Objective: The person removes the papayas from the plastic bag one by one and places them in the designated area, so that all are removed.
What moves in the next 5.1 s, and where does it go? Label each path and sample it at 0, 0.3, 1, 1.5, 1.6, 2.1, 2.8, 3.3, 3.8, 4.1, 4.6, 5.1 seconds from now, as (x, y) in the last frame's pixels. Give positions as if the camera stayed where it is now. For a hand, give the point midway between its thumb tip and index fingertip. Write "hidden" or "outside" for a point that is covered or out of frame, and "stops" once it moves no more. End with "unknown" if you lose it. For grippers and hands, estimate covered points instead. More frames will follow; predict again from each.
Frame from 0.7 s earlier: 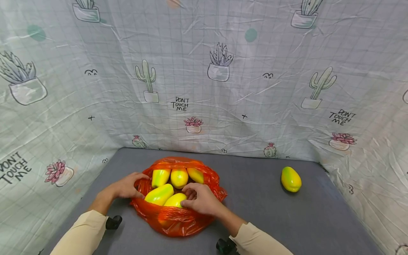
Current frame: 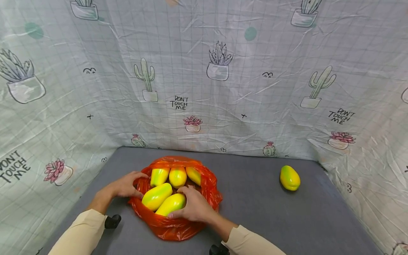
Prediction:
yellow-green papaya: (171, 205) (171, 206) (172, 203) (170, 205) (169, 206) (169, 205) (175, 200) (188, 192) (200, 182) (205, 180) (214, 175) (223, 172)
right hand: (171, 204) (169, 206) (172, 202) (168, 204) (167, 203) (167, 204) (172, 197) (184, 191) (196, 181) (201, 179) (211, 174) (220, 170)

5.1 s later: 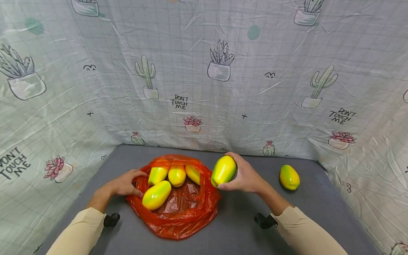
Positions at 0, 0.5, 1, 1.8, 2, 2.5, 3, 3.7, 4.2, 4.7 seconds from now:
yellow-green papaya: (224, 171) (229, 169) (234, 168) (244, 163) (246, 162) (254, 160) (258, 159) (265, 158) (268, 160) (269, 162)
right hand: (221, 170) (227, 168) (232, 166) (241, 161) (244, 159) (251, 157) (256, 156) (263, 155) (266, 157) (268, 159)

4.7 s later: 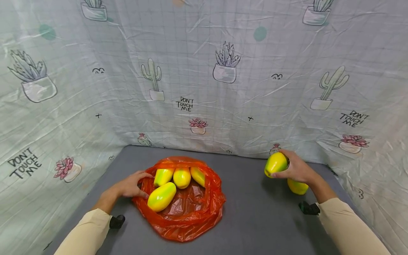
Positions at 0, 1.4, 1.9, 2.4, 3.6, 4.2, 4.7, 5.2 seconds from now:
yellow-green papaya: (276, 165) (277, 173) stops
right hand: (274, 162) (275, 172) (276, 176) (276, 176) (261, 171) (248, 176) (233, 184) (222, 189)

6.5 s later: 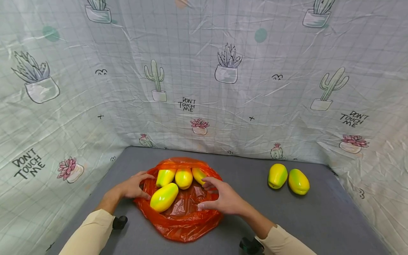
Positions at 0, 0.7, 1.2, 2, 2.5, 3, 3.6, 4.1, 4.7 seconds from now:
right hand: (198, 193) (183, 194) (173, 195) (165, 194) (161, 198) (159, 200) (158, 201) (161, 197) (168, 191)

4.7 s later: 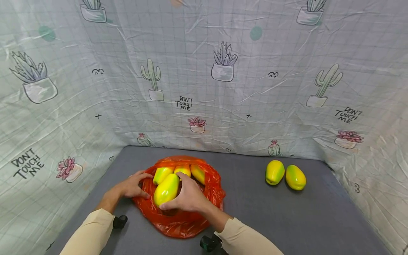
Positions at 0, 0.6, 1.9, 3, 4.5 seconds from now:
yellow-green papaya: (166, 191) (172, 187) (189, 184) (203, 178) (225, 171)
right hand: (167, 188) (170, 187) (187, 183) (202, 178) (224, 170)

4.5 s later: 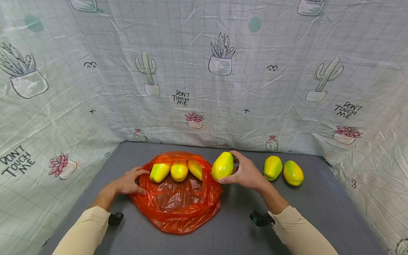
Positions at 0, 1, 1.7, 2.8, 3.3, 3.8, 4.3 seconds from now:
yellow-green papaya: (222, 167) (236, 163) (245, 158) (253, 155) (255, 155) (254, 157) (253, 158)
right hand: (222, 166) (237, 162) (246, 157) (254, 153) (255, 153) (255, 155) (253, 156)

